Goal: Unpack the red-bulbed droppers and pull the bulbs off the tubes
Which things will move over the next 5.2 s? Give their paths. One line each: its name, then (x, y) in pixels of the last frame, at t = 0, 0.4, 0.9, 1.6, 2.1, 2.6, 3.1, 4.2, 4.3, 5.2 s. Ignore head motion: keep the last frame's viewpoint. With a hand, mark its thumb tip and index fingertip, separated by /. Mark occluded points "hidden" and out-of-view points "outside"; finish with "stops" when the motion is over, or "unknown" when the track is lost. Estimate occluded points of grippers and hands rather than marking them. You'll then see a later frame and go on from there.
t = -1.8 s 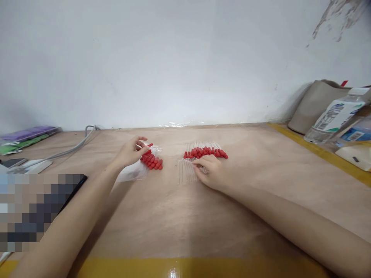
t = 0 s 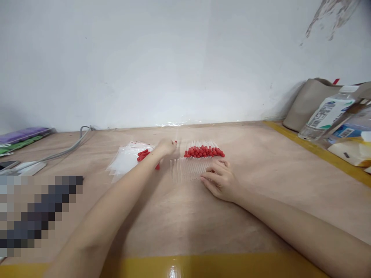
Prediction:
red rubber bulb: (175, 144) (174, 169) (185, 178) (185, 181) (169, 168) (145, 146) (142, 154) hidden hidden hidden
clear dropper tube: (177, 135) (188, 166) (194, 178) (192, 181) (201, 160) (177, 163) (172, 169) (172, 175) (172, 175) hidden
red rubber bulb: hidden hidden hidden hidden (186, 154) (186, 154) (186, 154) (188, 150) (189, 149) (187, 178)
clear dropper tube: hidden hidden hidden hidden (188, 145) (188, 145) (188, 145) (191, 144) (191, 142) (198, 178)
left hand: (178, 146)/(175, 150) (173, 171)/(175, 167) (188, 180)/(190, 173) (187, 183)/(191, 180) (168, 168)/(171, 163) (146, 148)/(142, 144) (144, 151)/(143, 154) (195, 153)/(192, 149) (194, 150)/(191, 149) (183, 180)/(183, 177)
right hand: (205, 178)/(202, 178) (202, 177)/(198, 157) (196, 178)/(190, 173) (197, 183)/(191, 178) (212, 167)/(204, 158) (181, 165)/(179, 168) (166, 184)/(177, 178) (203, 178)/(204, 180) (203, 178)/(204, 180) (201, 179)/(196, 177)

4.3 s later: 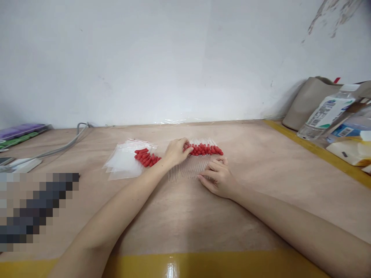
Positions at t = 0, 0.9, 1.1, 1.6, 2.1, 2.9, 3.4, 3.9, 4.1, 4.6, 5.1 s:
red rubber bulb: (187, 147) (184, 176) (184, 177) (184, 178) (187, 180) (185, 185) (143, 144) (141, 156) hidden hidden hidden
clear dropper tube: (189, 140) (196, 177) (195, 177) (192, 178) (193, 181) (194, 184) (193, 159) (178, 166) hidden hidden hidden
left hand: (192, 148)/(189, 147) (180, 178)/(181, 175) (188, 183)/(191, 169) (188, 181)/(191, 175) (188, 183)/(192, 180) (185, 187)/(186, 185) (145, 148)/(146, 142) (151, 159)/(149, 158) (158, 159)/(157, 153) (177, 186)/(178, 161) (177, 183)/(183, 162)
right hand: (201, 176)/(202, 178) (198, 177)/(194, 175) (197, 178)/(193, 176) (195, 179)/(190, 176) (196, 183)/(191, 180) (206, 184)/(198, 181) (200, 167)/(194, 161) (179, 167)/(180, 168) (170, 177)/(177, 173) (188, 151)/(189, 148) (193, 149)/(190, 150)

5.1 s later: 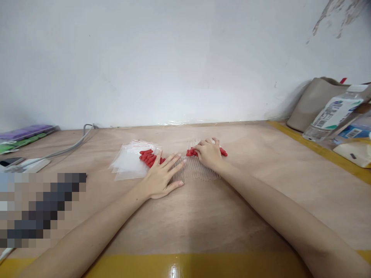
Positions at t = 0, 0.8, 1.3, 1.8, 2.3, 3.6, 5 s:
red rubber bulb: (197, 151) (212, 150) (212, 167) (202, 177) (203, 181) (234, 154) hidden
clear dropper tube: (196, 142) (201, 144) (199, 167) (195, 176) (195, 180) (173, 169) hidden
left hand: (182, 183)/(187, 163) (184, 181)/(193, 166) (188, 179)/(193, 161) (191, 177)/(195, 173) (189, 182)/(194, 181) (183, 182)/(184, 170) (175, 183)/(184, 170)
right hand: (197, 149)/(194, 151) (217, 159)/(211, 154) (213, 169)/(209, 163) (202, 179)/(198, 173) (205, 183)/(198, 179) (235, 156)/(236, 155) (209, 152)/(209, 147)

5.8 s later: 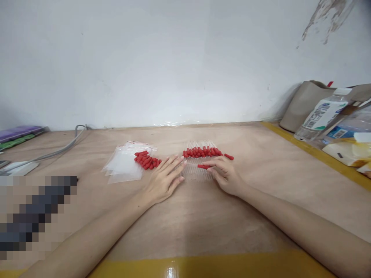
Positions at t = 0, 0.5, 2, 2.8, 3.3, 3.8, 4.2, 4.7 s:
red rubber bulb: (204, 167) (199, 175) (199, 184) (239, 148) (230, 154) stops
clear dropper tube: (191, 164) (188, 177) (191, 184) (161, 156) (165, 168) (166, 172) hidden hidden
left hand: (181, 178)/(187, 162) (187, 179)/(190, 175) (186, 184)/(189, 185) (157, 163)/(161, 156) (165, 167)/(168, 168) (174, 178)/(172, 171) (166, 169)/(170, 165) (181, 186)/(177, 159)
right hand: (210, 168)/(204, 164) (201, 179)/(198, 175) (200, 189)/(193, 182) (235, 149)/(237, 145) (230, 153)/(232, 154) (232, 152)/(231, 155) (229, 151)/(228, 151) (204, 151)/(202, 150)

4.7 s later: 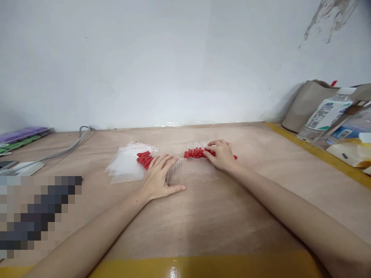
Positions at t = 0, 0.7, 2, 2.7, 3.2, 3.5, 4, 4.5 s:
red rubber bulb: (209, 151) (214, 157) (201, 183) (203, 184) (216, 177) (239, 147) (232, 150) (233, 156)
clear dropper tube: (207, 144) (202, 155) (194, 183) (195, 185) (188, 178) (168, 156) (172, 166) (170, 173)
left hand: (183, 186)/(179, 160) (180, 174)/(183, 157) (190, 185)/(195, 183) (189, 188)/(197, 189) (179, 179)/(186, 178) (162, 163)/(167, 156) (170, 170)/(173, 173) (175, 183)/(178, 170)
right hand: (205, 151)/(204, 151) (221, 160)/(216, 156) (201, 185)/(199, 183) (205, 186)/(201, 183) (218, 176)/(212, 173) (239, 148)/(238, 141) (235, 152)/(234, 151) (235, 152)/(234, 152)

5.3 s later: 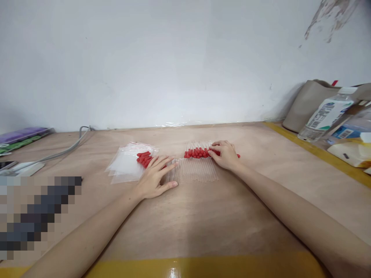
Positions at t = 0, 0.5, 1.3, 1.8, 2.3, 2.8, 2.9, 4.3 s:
red rubber bulb: (213, 152) (214, 152) (202, 172) (200, 179) (199, 183) (201, 186) (202, 187) (239, 148)
clear dropper tube: (210, 144) (210, 144) (189, 175) (192, 179) (193, 183) (194, 187) (194, 187) (174, 164)
left hand: (176, 183)/(179, 165) (176, 182)/(184, 167) (183, 178)/(189, 164) (189, 182)/(194, 178) (190, 185)/(194, 182) (190, 190)/(195, 189) (189, 190)/(196, 189) (172, 168)/(177, 165)
right hand: (209, 151)/(208, 151) (209, 150)/(210, 151) (211, 171)/(204, 168) (197, 182)/(194, 174) (197, 186)/(194, 182) (201, 190)/(197, 185) (203, 188)/(197, 186) (241, 151)/(240, 148)

